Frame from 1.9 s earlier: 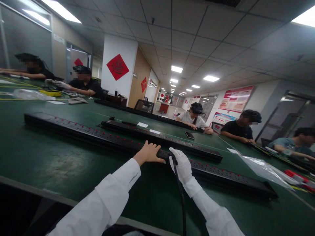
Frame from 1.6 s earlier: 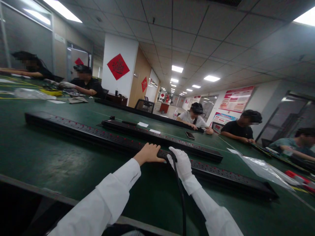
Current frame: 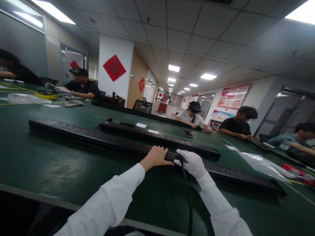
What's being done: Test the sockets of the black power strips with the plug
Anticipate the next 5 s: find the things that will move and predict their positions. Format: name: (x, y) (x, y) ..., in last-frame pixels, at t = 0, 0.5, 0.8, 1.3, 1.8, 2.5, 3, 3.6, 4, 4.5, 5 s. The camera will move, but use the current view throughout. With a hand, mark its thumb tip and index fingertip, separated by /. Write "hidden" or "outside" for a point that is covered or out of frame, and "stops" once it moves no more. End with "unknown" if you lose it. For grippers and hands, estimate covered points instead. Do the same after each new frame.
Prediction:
black plug with cable: (180, 157) (179, 152) (174, 152) (174, 152) (170, 153) stops
right hand: (178, 160)/(178, 150) (178, 153)/(177, 146) (173, 152)/(172, 145) (172, 152)/(172, 146) (170, 154)/(168, 146) (171, 155)/(169, 148) stops

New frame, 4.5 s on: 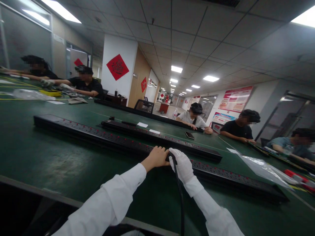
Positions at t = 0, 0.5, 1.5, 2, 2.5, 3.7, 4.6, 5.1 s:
left hand: (172, 163)/(168, 153) (172, 163)/(168, 153) (172, 164)/(168, 153) (172, 164)/(168, 153) (172, 164)/(168, 153) (172, 163)/(168, 153) (169, 162)/(166, 147) (168, 161)/(163, 145)

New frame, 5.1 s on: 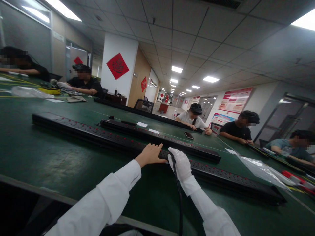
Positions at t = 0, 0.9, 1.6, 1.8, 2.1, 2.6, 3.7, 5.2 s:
black plug with cable: (171, 155) (175, 155) (175, 154) (175, 155) (175, 154) (175, 155) (181, 152) (168, 150)
long black power strip: (162, 155) (168, 157) stops
left hand: (167, 160)/(162, 144) (172, 164)/(167, 145) (172, 163)/(168, 147) (172, 163)/(168, 148) stops
right hand: (170, 155)/(169, 148) (173, 156)/(173, 152) (174, 156)/(174, 150) (174, 156)/(173, 150) (174, 156)/(174, 150) (174, 156)/(174, 150) (179, 154)/(178, 148) (170, 152)/(168, 146)

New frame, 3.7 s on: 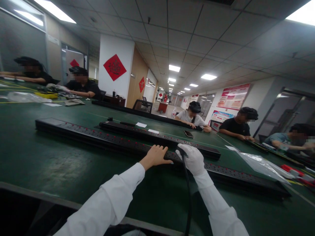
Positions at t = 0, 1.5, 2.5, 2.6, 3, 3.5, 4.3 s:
black plug with cable: (181, 151) (168, 150) (168, 151) (168, 151) (168, 151) stops
left hand: (173, 163)/(167, 149) (170, 164)/(167, 149) (166, 162)/(165, 146) stops
right hand: (179, 153)/(178, 147) (170, 151)/(168, 146) (168, 151)/(169, 145) (169, 151)/(169, 145) (169, 150)/(170, 146) (168, 153)/(168, 148) (168, 154)/(169, 147)

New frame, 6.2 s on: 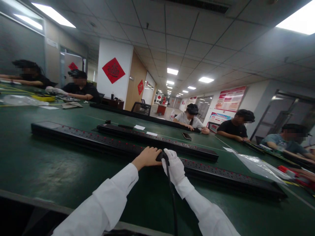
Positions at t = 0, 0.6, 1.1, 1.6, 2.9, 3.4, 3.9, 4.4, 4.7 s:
black plug with cable: (165, 155) (165, 154) (165, 155) (165, 155) (173, 157) stops
right hand: (165, 158)/(165, 148) (166, 157)/(165, 149) (166, 157)/(165, 148) (165, 157)/(165, 148) (171, 158)/(171, 151) stops

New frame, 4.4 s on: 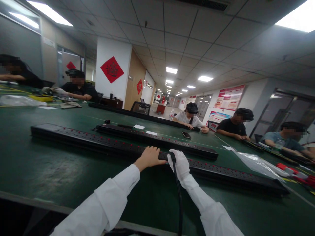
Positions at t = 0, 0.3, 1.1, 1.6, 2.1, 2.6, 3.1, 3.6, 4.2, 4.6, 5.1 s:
right hand: (170, 156)/(170, 151) (170, 156)/(170, 151) (167, 165)/(170, 151) (168, 164)/(170, 151) (168, 164)/(170, 152) (168, 163)/(169, 152) (169, 164)/(169, 151) (169, 163)/(170, 151) (170, 163)/(169, 151) (170, 162)/(170, 151) (170, 158)/(170, 152)

